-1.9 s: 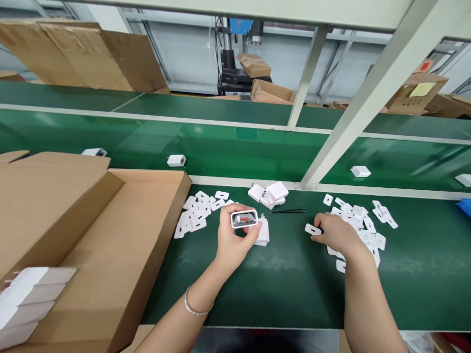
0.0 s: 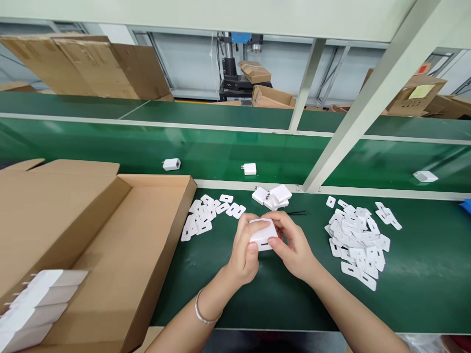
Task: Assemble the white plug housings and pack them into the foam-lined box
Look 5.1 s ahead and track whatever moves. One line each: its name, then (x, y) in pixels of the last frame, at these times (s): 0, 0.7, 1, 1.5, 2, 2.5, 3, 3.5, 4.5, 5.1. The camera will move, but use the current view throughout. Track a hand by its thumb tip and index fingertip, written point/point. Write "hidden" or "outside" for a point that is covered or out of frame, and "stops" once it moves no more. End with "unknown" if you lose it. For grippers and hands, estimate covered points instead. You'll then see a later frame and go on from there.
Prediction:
white plug housing: (262, 231) (261, 225) (253, 214) (254, 218) (266, 227) (264, 224) (293, 274) (303, 292) (138, 230) (155, 224)
white slotted cover plate: (264, 245) (262, 235) (255, 219) hidden hidden hidden hidden hidden hidden hidden
stack of white plug housings: (267, 238) (267, 238) (267, 238) (267, 238) (267, 238) (266, 245) (275, 261) (290, 270) (106, 248) (95, 247)
white plug housing: (249, 169) (249, 169) (283, 169) (281, 182) (284, 190) stops
left hand: (253, 245)/(269, 224) (255, 233)/(268, 218) (254, 220)/(257, 208) (252, 219)/(258, 211) (268, 234)/(272, 220) (263, 218)/(264, 216) (288, 279)/(285, 258) (264, 279)/(283, 242) (127, 249)/(119, 235) (159, 239)/(167, 225)
right hand: (267, 238)/(261, 223) (273, 214)/(264, 210) (285, 171)/(279, 161) (281, 190)/(267, 177) (282, 204)/(282, 214) (268, 220)/(268, 226) (302, 285)/(285, 261) (299, 301)/(306, 255) (144, 237)/(126, 230) (134, 313)/(141, 293)

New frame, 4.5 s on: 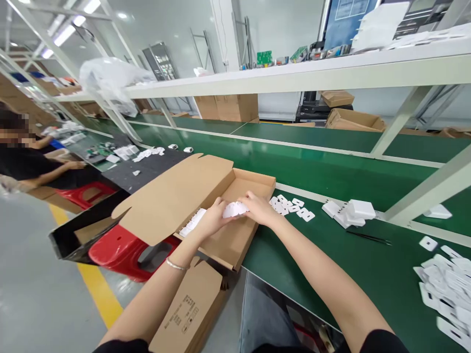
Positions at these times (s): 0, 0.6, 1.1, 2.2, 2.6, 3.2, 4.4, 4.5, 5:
white plug housing: (242, 207) (247, 207) (220, 200) stops
stack of white plug housings: (231, 210) (221, 209) (215, 208) stops
white plug housing: (361, 209) (361, 209) (361, 209) (361, 209) (361, 209) (358, 213) (340, 239) (342, 240) (344, 243)
white slotted cover plate: hidden hidden hidden hidden hidden (416, 268) (353, 238) (354, 239) (349, 244)
left hand: (236, 216)/(233, 206) (249, 218)/(253, 210) (221, 198)/(220, 198) (242, 222)/(242, 211) (306, 219)/(309, 203) (361, 218)/(356, 203) (345, 246)/(349, 234) (349, 248)/(350, 236) (346, 245)/(352, 240)
right hand: (246, 211)/(238, 204) (241, 252)/(244, 244) (243, 250)/(243, 243) (238, 260)/(239, 242) (336, 243)/(331, 242) (419, 268)/(425, 265) (358, 236)/(353, 239) (358, 238)/(356, 240) (357, 240)/(355, 245)

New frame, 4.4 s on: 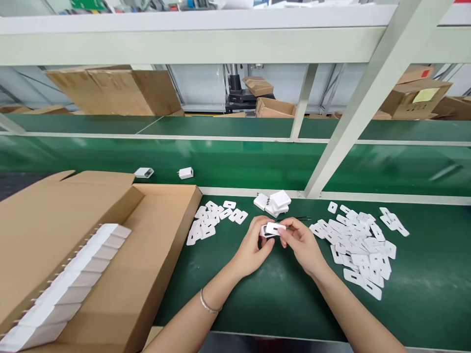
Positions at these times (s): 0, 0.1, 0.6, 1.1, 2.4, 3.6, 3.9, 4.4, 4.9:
white plug housing: (269, 231) (270, 232) (273, 235) (274, 240) (272, 233) (273, 235) (275, 231) (257, 228) (115, 228)
white slotted cover plate: (276, 228) (277, 229) (274, 236) (273, 244) (267, 237) (273, 245) hidden hidden hidden
left hand: (273, 237)/(275, 224) (275, 239)/(276, 225) (272, 238)/(278, 229) (269, 240)/(277, 237) (261, 232)/(271, 232) (268, 237)/(278, 235) (251, 222)/(269, 217) (262, 226)/(263, 208) (147, 207)/(142, 202)
right hand: (278, 227)/(278, 229) (279, 228)/(280, 228) (279, 230)/(281, 233) (279, 232)/(268, 241) (275, 240)/(269, 224) (272, 241)/(269, 231) (271, 242)/(273, 223) (270, 238)/(276, 214) (267, 240)/(264, 235)

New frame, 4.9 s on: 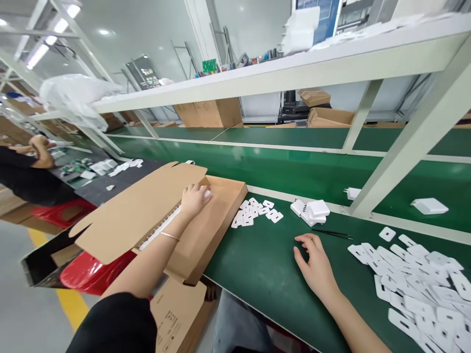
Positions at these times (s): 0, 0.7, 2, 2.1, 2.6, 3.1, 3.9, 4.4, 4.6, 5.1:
white plug housing: (206, 194) (222, 200) stops
open cardboard box: (193, 226) (190, 224) (159, 237) (159, 236) (173, 230) (201, 215) (188, 219) (191, 216) stops
white plug housing: (318, 208) (318, 208) (318, 208) (318, 208) (318, 208) (318, 208) (318, 208) (319, 210) (320, 209) (305, 235)
white slotted cover plate: hidden hidden hidden hidden hidden hidden (357, 254) (353, 251) (350, 246) (328, 233)
left hand: (210, 194)/(207, 190) (218, 194)/(213, 192) (208, 246)/(208, 239) (225, 226)/(217, 231) (237, 227)/(231, 236) (236, 247)/(230, 253) (213, 255)/(210, 253) (323, 216)/(316, 196) (323, 216)/(323, 202) (302, 247)/(305, 224)
right hand: (296, 246)/(295, 240) (299, 244)/(297, 241) (298, 246)/(296, 245) (298, 246)/(296, 245) (297, 247)/(295, 246) (310, 238)/(306, 235) (368, 246)/(370, 235) (360, 256)/(360, 253) (354, 248)/(353, 248) (329, 235)/(326, 232)

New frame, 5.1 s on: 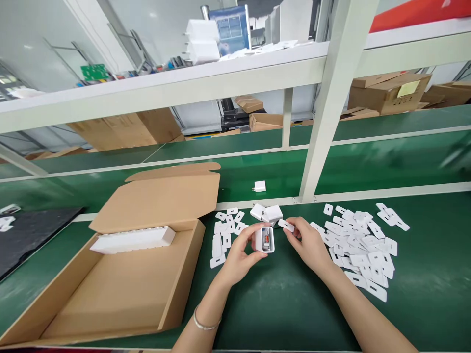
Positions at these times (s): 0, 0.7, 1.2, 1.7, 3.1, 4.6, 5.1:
white plug housing: (265, 239) (260, 248) (268, 246) (272, 241) (266, 244) (272, 248) (272, 247)
white slotted cover plate: (286, 226) (275, 237) (271, 249) (273, 242) (266, 246) (272, 252) (273, 254)
left hand: (266, 252)/(264, 227) (252, 235)/(270, 240) (271, 243)/(277, 240) (269, 235)/(281, 239) (260, 239)/(273, 240) (266, 244)/(278, 242) (269, 249)/(279, 242)
right hand: (288, 228)/(285, 225) (280, 233)/(277, 232) (299, 217)/(296, 210) (316, 184)/(319, 178) (273, 250)/(266, 240) (275, 243)/(269, 243) (274, 244)/(270, 243)

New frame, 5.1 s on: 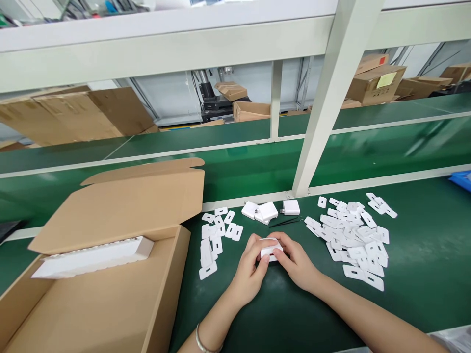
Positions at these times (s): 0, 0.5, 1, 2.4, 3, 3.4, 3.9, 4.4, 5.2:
white plug housing: (270, 249) (267, 245) (242, 234) (256, 239) (267, 242) (269, 246) (268, 246) (269, 251) (269, 237)
white slotted cover plate: (272, 257) (268, 253) (233, 250) stops
white slotted cover plate: hidden hidden hidden (281, 236) (271, 250) (270, 251) (270, 253) (272, 256) hidden
left hand: (268, 253)/(277, 243) (260, 245)/(273, 239) (242, 234)/(243, 227) (261, 243)/(261, 230) (266, 246)/(268, 232) (263, 246)/(271, 238) (263, 246)/(273, 240) (266, 248)/(276, 241) (261, 237)/(270, 223)
right hand: (272, 247)/(266, 244) (273, 245)/(264, 236) (278, 240)/(274, 225) (285, 232)/(281, 236) (271, 244)/(271, 238) (271, 244)/(266, 240) (272, 244)/(267, 242) (272, 244)/(268, 245) (271, 239)/(269, 230)

